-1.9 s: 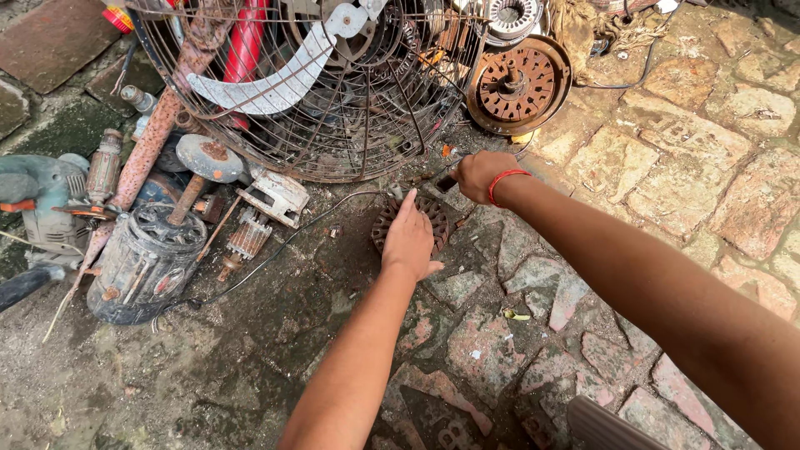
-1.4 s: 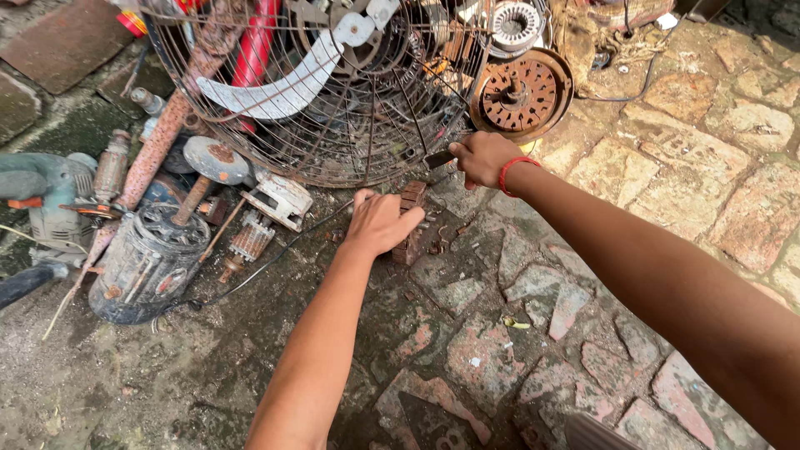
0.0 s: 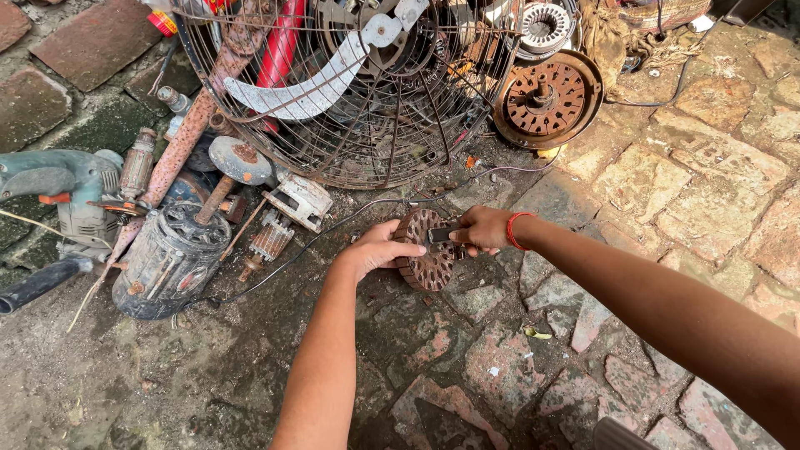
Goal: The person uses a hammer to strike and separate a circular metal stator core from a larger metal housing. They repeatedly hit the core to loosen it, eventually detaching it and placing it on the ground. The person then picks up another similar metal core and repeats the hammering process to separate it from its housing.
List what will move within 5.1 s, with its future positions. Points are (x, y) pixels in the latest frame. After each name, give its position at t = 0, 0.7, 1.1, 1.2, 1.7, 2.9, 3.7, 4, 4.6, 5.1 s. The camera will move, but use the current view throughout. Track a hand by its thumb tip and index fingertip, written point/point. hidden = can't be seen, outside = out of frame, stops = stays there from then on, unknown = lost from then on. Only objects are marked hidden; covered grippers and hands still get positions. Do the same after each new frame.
rusty slotted stator core with shaft: (425, 249) (422, 224) (415, 234) (413, 229) (404, 225) (400, 222) (385, 212) (383, 215) (393, 214) (395, 214)
dark steel bar striking tool: (444, 234) (457, 185) (433, 212) (427, 185) (455, 218) (462, 199) (470, 117) (435, 199) (431, 123) (427, 151)
left hand: (424, 251)/(420, 233) (402, 227)/(398, 210) (392, 235)/(384, 214) (387, 229)/(378, 212) (378, 221)/(371, 210) (370, 220)/(369, 211) (357, 212)/(361, 210) (355, 216)/(359, 213) (367, 213)/(370, 212) (367, 213)/(360, 209)
right hand: (452, 235)/(460, 246) (465, 188)/(471, 206) (439, 211)/(451, 225) (433, 188)/(450, 206) (465, 230)/(482, 229) (474, 206)/(490, 212) (470, 159)/(469, 163) (446, 215)/(462, 217) (444, 165)/(451, 179) (443, 189)/(451, 198)

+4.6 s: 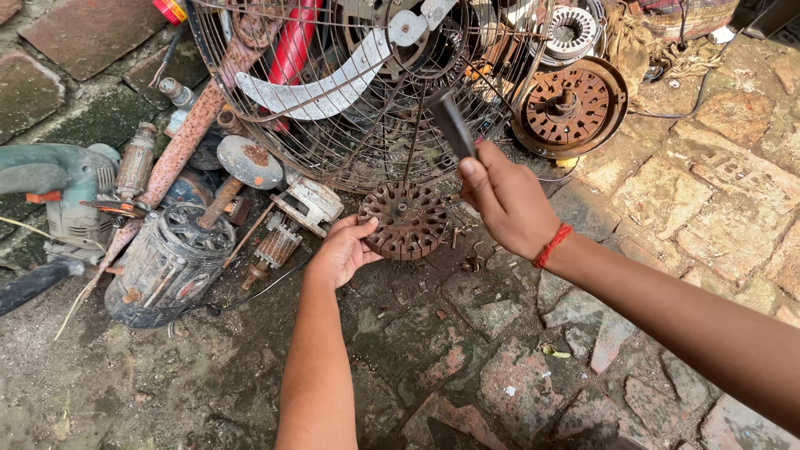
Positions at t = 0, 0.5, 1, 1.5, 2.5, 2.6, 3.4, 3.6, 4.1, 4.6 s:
rusty slotted stator core with shaft: (402, 220) (404, 220) (403, 218) (420, 211) (421, 209) (421, 210) (429, 204) (432, 204) (429, 200) (433, 222)
dark steel bar striking tool: (454, 127) (449, 158) (453, 206) (480, 164) (450, 214) (451, 175) (469, 169) (466, 170) (460, 140) (447, 157)
left hand: (376, 219)/(378, 217) (375, 218)/(367, 213) (378, 221)/(380, 221) (407, 228)/(402, 223) (419, 229)/(409, 228) (418, 228)/(408, 228) (434, 225)/(419, 217) (398, 194)/(390, 197) (404, 206)/(402, 203) (423, 215)/(408, 224)
right hand: (469, 174)/(472, 188) (466, 200)/(471, 208) (463, 229)/(477, 241) (487, 187)/(498, 210) (463, 228)/(485, 231) (470, 205)/(487, 214) (475, 181)/(471, 207) (473, 188)/(472, 209) (465, 152)/(464, 178) (455, 166)/(458, 194)

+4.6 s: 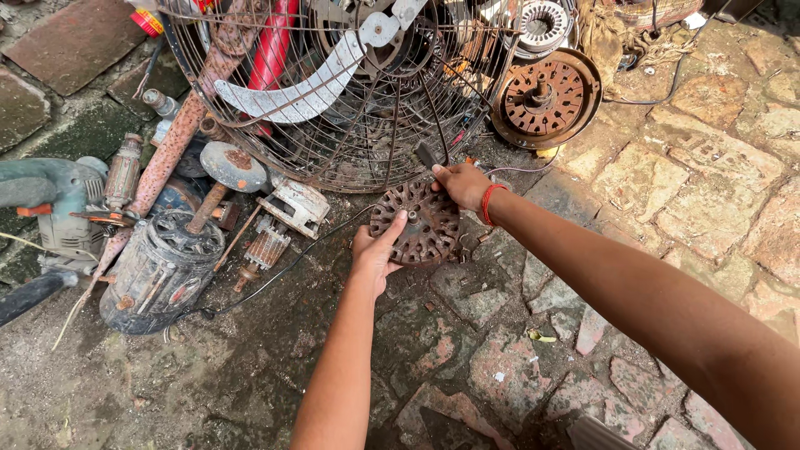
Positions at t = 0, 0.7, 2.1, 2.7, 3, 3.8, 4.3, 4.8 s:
rusty slotted stator core with shaft: (415, 222) (411, 222) (412, 217) (409, 215) (407, 213) (424, 227) (429, 238) (411, 230)
dark steel bar striking tool: (426, 157) (447, 208) (460, 206) (474, 158) (441, 161) (439, 159) (418, 162) (433, 109)
left hand: (403, 216)/(391, 225) (402, 208)/(367, 213) (403, 205)/(376, 211) (398, 206)/(377, 213) (394, 208)/(357, 222) (416, 201)/(390, 210) (441, 219)/(401, 193) (427, 219)/(374, 191)
right hand: (434, 167)/(439, 194) (462, 214)/(487, 217) (478, 224)/(496, 225) (470, 173)/(461, 194) (446, 173)/(444, 199) (446, 175)/(453, 197) (427, 177)/(436, 197) (447, 133)/(453, 157)

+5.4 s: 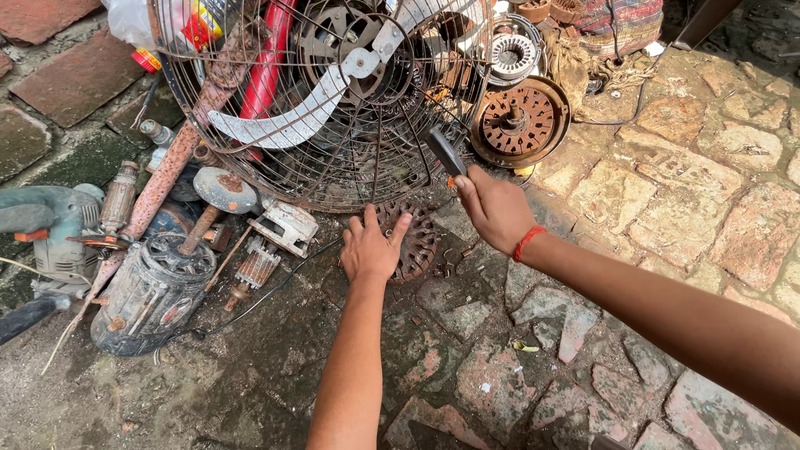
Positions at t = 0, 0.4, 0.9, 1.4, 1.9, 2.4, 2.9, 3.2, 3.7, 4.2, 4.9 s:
rusty slotted stator core with shaft: (400, 243) (403, 238) (400, 237) (399, 236) (385, 235) (386, 258) (342, 289) (232, 352) (58, 444) outside outside
dark steel bar striking tool: (446, 155) (452, 166) (447, 186) (458, 189) (446, 163) (436, 169) (385, 192) (311, 206) (227, 227) (233, 223) (302, 118)
left hand: (410, 216)/(366, 205) (410, 213)/(367, 205) (408, 208)/(359, 216) (408, 213)/(357, 216) (379, 214)/(345, 223) (376, 236)/(340, 248) (357, 282)/(314, 250) (253, 347)/(213, 310) (84, 431)/outside (94, 397)/(54, 393) (268, 149)/(240, 148)
right hand: (457, 187)/(468, 201) (459, 201)/(472, 213) (460, 199)/(472, 224) (468, 206)/(477, 230) (453, 173)/(452, 200) (443, 178)/(442, 204) (390, 198)/(394, 224) (319, 210)/(328, 234) (237, 230)/(252, 253) (239, 226)/(251, 249) (314, 108)/(335, 143)

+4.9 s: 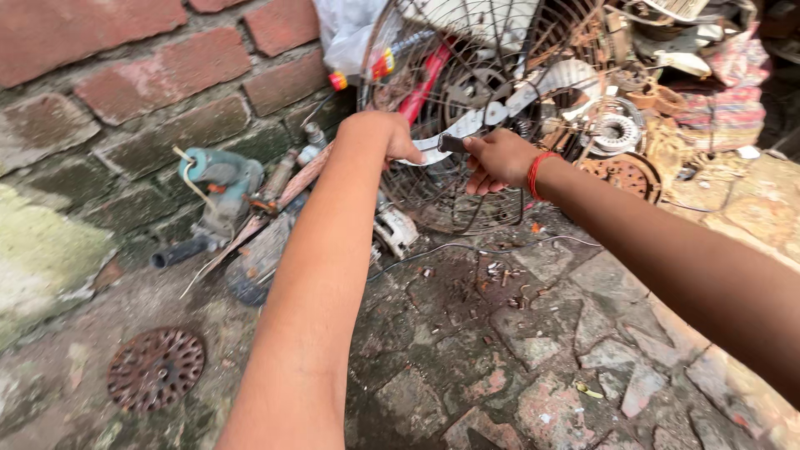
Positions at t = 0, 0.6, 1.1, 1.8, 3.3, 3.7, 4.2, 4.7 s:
dark steel bar striking tool: (454, 144) (565, 134) (633, 129) (614, 151) (555, 174) (496, 196) (482, 213) (482, 219)
rusty stator in round metal housing: (621, 179) (621, 179) (621, 179) (640, 179) (595, 224) (522, 255) (513, 263) (512, 263)
left hand: (419, 162)/(393, 157) (573, 153)/(563, 128) (630, 140)/(614, 142) (619, 159)/(605, 164) (550, 186)/(538, 181) (491, 210)/(480, 210) (476, 227)/(465, 223) (457, 232)/(454, 236)
right hand: (467, 138)/(472, 168) (568, 127)/(576, 140) (656, 119)/(649, 134) (622, 178)/(629, 170) (593, 200)/(600, 194) (530, 237)/(533, 228) (525, 247)/(525, 236) (516, 263)/(514, 251)

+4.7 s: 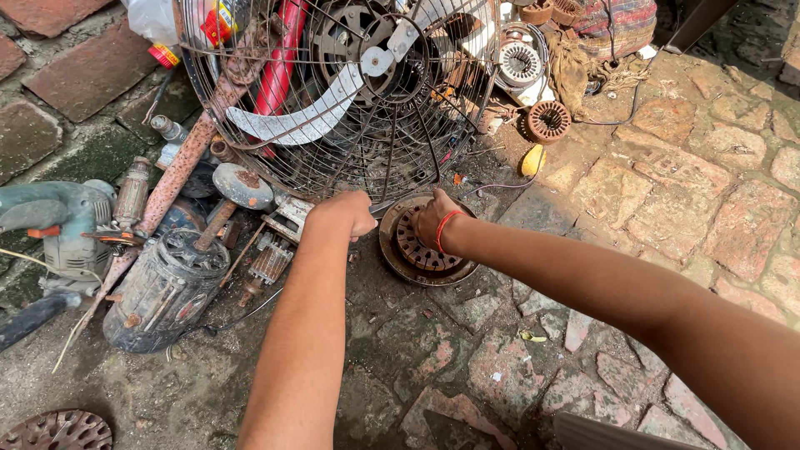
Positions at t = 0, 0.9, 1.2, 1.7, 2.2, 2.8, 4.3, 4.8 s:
dark steel bar striking tool: (381, 206) (387, 195) (400, 191) (421, 184) (416, 186) (407, 190) (389, 180) (393, 197)
rusty stator in round metal housing: (429, 240) (459, 215) (495, 199) (501, 200) (493, 191) (485, 187) (465, 234) (430, 241)
left hand: (357, 228)/(357, 233) (377, 217)/(369, 205) (398, 211)/(387, 200) (408, 204)/(400, 194) (407, 205)/(397, 197) (398, 208)/(388, 194) (382, 199)/(370, 186) (385, 219)/(368, 219)
right hand: (432, 238)/(429, 225) (480, 215)/(480, 207) (503, 210)/(509, 205) (513, 215)/(508, 214) (501, 204)/(505, 201) (497, 218)/(493, 196) (459, 204)/(464, 200) (416, 187)/(422, 195)

